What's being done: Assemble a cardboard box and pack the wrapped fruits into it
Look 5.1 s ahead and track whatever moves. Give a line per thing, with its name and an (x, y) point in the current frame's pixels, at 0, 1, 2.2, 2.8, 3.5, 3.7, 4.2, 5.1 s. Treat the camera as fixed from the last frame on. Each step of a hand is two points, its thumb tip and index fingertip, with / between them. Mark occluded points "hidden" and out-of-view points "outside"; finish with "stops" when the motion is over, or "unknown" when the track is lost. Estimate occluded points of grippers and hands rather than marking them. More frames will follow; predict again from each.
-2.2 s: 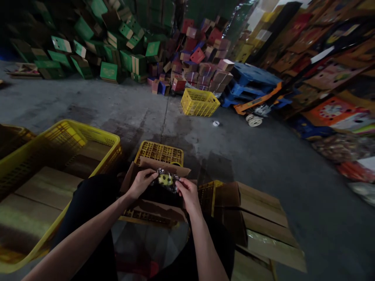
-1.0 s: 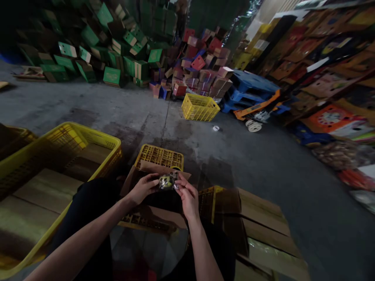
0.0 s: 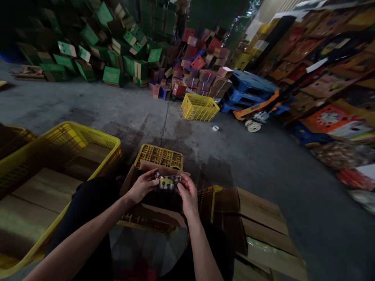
left hand: (159, 180)/(159, 169) (160, 183)/(162, 176) (160, 184)/(163, 174) (151, 184)/(158, 180) (153, 181)/(158, 176) (158, 181)/(160, 175) (160, 182)/(161, 174) (158, 178)/(156, 177)
right hand: (179, 182)/(181, 174) (166, 190)/(170, 176) (169, 189)/(165, 183) (166, 197)/(168, 193) (170, 182)/(168, 182) (181, 180)/(179, 181) (176, 181)/(176, 177) (177, 181)/(177, 182)

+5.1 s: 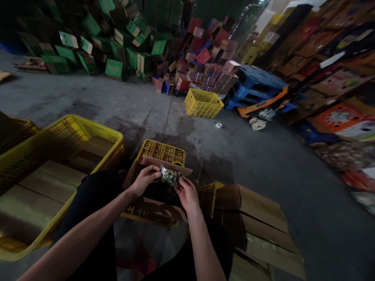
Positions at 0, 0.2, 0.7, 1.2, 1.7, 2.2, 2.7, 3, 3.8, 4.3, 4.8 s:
plastic-wrapped yellow-green fruit: (169, 176) (168, 177) (167, 176) (166, 175) (167, 178) (168, 178) (166, 177) (168, 178) (170, 182) (170, 185) (173, 182)
left hand: (161, 173)/(159, 172) (160, 172)/(159, 171) (159, 168)/(160, 171) (161, 173)/(160, 168) (162, 181)/(164, 166) (163, 175)/(164, 170) (161, 173)/(163, 171) (163, 179)/(163, 171) (166, 186)/(168, 176) (165, 190)/(167, 181) (159, 175)/(161, 171)
right hand: (180, 177)/(180, 178) (178, 179)/(178, 177) (176, 179)/(178, 178) (175, 180)/(176, 178) (175, 180)/(175, 175) (174, 181)/(177, 170) (173, 182)/(174, 169) (175, 184)/(176, 171) (173, 186)/(173, 179) (175, 180)/(175, 175) (172, 183)/(174, 177)

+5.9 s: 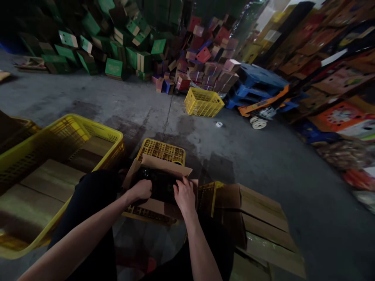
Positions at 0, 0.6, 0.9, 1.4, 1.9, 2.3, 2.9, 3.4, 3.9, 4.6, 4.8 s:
plastic-wrapped yellow-green fruit: hidden (161, 190) (160, 188) (166, 180) (166, 177) (168, 178) (170, 178) (171, 176) (169, 171) stops
left hand: (147, 192)/(150, 195) (156, 185)/(161, 190) (155, 177)/(160, 181) (160, 171)/(161, 172) (159, 169)/(155, 172) (159, 169)/(157, 172) (160, 171)/(161, 172) (163, 178)/(168, 167) (161, 171)/(162, 169) stops
right hand: (176, 184)/(175, 181) (172, 194)/(163, 180) (169, 189)/(165, 186) (174, 178)/(174, 178) (178, 176)/(177, 177) (179, 176)/(178, 176) (180, 176)/(179, 177) (182, 176)/(183, 175) (180, 177)/(178, 176) (178, 176)/(177, 183) (180, 174)/(178, 174)

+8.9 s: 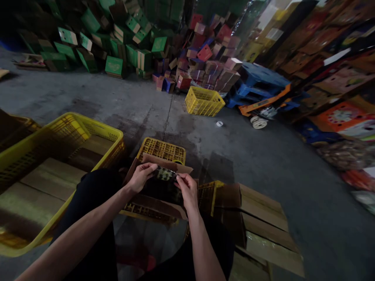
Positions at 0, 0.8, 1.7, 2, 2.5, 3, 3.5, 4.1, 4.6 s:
plastic-wrapped yellow-green fruit: (166, 175) (165, 175) (168, 175) (165, 175) (165, 176) (169, 178) (168, 178) (166, 182) (171, 182)
left hand: (157, 165)/(156, 168) (158, 165)/(163, 168) (162, 176)/(163, 165) (160, 179)/(164, 164) (160, 181)/(165, 166) (161, 170)/(166, 167) (165, 184)/(170, 170) (167, 182)/(167, 176) (164, 175)/(168, 170)
right hand: (178, 176)/(177, 176) (179, 176)/(179, 176) (178, 175)/(179, 169) (175, 177)/(175, 170) (173, 179)/(173, 171) (179, 176)/(177, 170) (173, 178)/(169, 176) (172, 178)/(172, 171) (181, 174)/(178, 174)

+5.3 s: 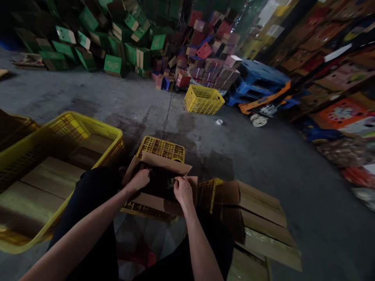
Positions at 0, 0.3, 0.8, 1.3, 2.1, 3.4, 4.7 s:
left hand: (148, 176)/(155, 172) (148, 177)/(154, 169) (150, 175)/(154, 172) (159, 165)/(157, 163) (159, 164)/(162, 166) (163, 173)/(165, 169) (161, 170)/(162, 161)
right hand: (178, 181)/(173, 179) (176, 180)/(173, 177) (176, 178)/(178, 173) (171, 177)/(171, 170) (176, 174)/(177, 173) (176, 172)/(175, 172) (174, 175)/(175, 166)

